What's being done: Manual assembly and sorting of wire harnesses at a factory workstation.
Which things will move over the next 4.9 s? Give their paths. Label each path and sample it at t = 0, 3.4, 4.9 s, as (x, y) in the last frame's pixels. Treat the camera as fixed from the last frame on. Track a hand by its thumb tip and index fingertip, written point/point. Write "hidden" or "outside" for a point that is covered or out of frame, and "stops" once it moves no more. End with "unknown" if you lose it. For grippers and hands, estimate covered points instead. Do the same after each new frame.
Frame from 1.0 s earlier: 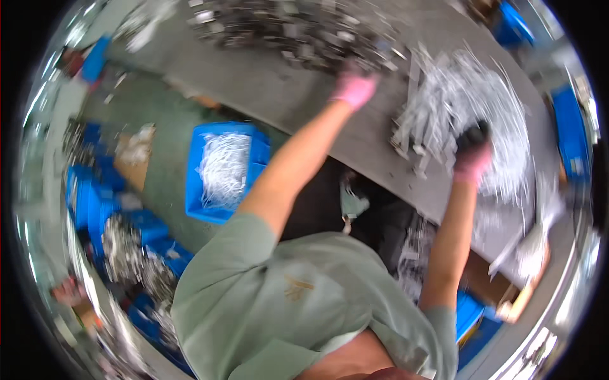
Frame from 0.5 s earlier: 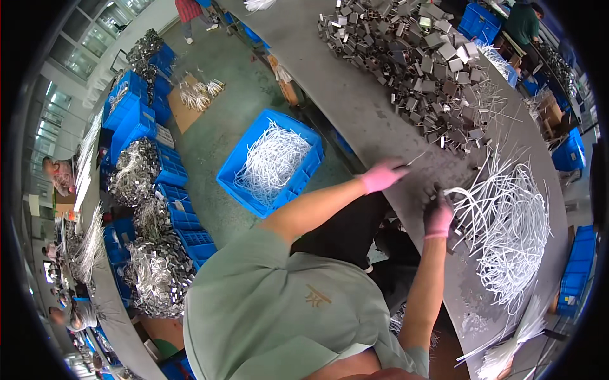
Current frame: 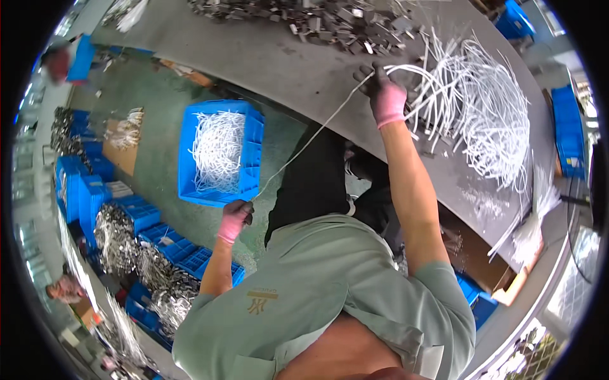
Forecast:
left hand: (252, 203)/(252, 211) (255, 204)/(253, 210) (363, 66)/(354, 55)
right hand: (380, 72)/(376, 67) (393, 98)/(393, 87) (472, 153)/(474, 155)

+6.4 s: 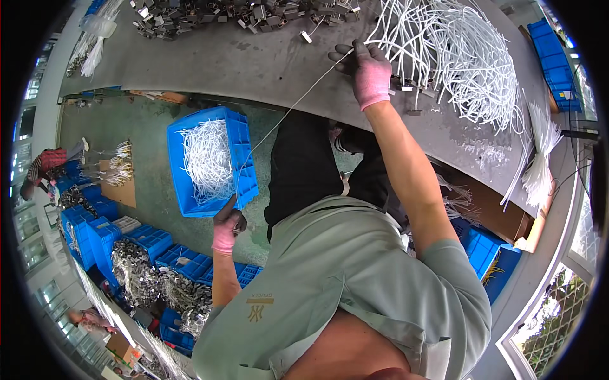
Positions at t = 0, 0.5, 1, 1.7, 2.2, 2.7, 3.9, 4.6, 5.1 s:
thin wire with metal end piece: (288, 111) (278, 122) (293, 136) hidden hidden hidden hidden hidden hidden
white insulating sleeve: (390, 45) (345, 26) (343, 42) hidden hidden hidden hidden hidden hidden
thin wire with metal end piece: hidden hidden hidden hidden (309, 32) (301, 61) (297, 114) (287, 138) hidden
white insulating sleeve: hidden hidden hidden hidden hidden hidden (402, 38) (366, 47) (352, 62)
left hand: (238, 212)/(237, 195) (257, 199)/(262, 177) (280, 136)/(289, 134) (328, 41)/(315, 24) (303, 57)/(302, 43) (275, 111)/(276, 120) (232, 206)/(235, 220) (263, 186)/(260, 204) (270, 144)/(274, 162)
right hand: (358, 43)/(353, 45) (333, 38)/(325, 45) (321, 68)/(316, 76) (410, 54)/(416, 51) (444, 100)/(443, 107) (449, 125)/(447, 123) (377, 39)/(370, 39) (323, 101)/(318, 98) (316, 92)/(315, 102)

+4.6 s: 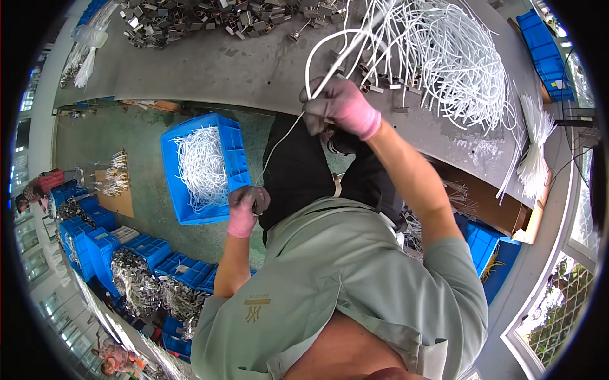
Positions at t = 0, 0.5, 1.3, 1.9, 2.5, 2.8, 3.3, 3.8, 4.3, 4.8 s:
white insulating sleeve: (350, 47) (337, 64) hidden hidden hidden hidden hidden hidden hidden hidden
thin wire with metal end piece: hidden hidden hidden (274, 109) (274, 114) (273, 140) hidden hidden hidden hidden
white insulating sleeve: hidden hidden hidden (361, 32) (379, 30) (341, 27) (324, 70) hidden hidden hidden
left hand: (255, 190)/(254, 209) (260, 149)/(265, 166) (300, 41)/(289, 25) (251, 201)/(253, 209) (231, 203)/(235, 215) (245, 194)/(249, 206) (247, 129)/(268, 127) (300, 87)/(297, 73) (259, 103)/(258, 97) (324, 30)/(307, 18)
right hand: (309, 104)/(305, 101) (302, 95)/(302, 104) (443, 90)/(431, 80) (306, 61)/(300, 59) (356, 32)/(351, 34) (302, 79)/(302, 81) (284, 111)/(285, 114) (411, 71)/(410, 70) (491, 145)/(492, 146) (441, 188)/(434, 189)

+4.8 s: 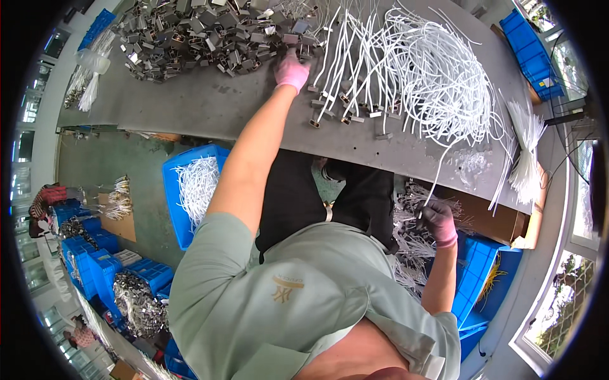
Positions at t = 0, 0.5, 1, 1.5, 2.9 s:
thin wire with metal end piece: hidden (278, 98) (276, 145) (275, 150) hidden
white insulating sleeve: (444, 154) (352, 104) (341, 66) (357, 65) (326, 74)
left hand: (309, 63)/(293, 52) (264, 147)/(261, 145) (235, 244)/(237, 254) (227, 236)/(230, 244) (284, 116)/(288, 109)
right hand: (427, 208)/(421, 209) (311, 126)/(307, 128) (310, 70)/(306, 70) (333, 68)/(329, 70) (307, 98)/(307, 106)

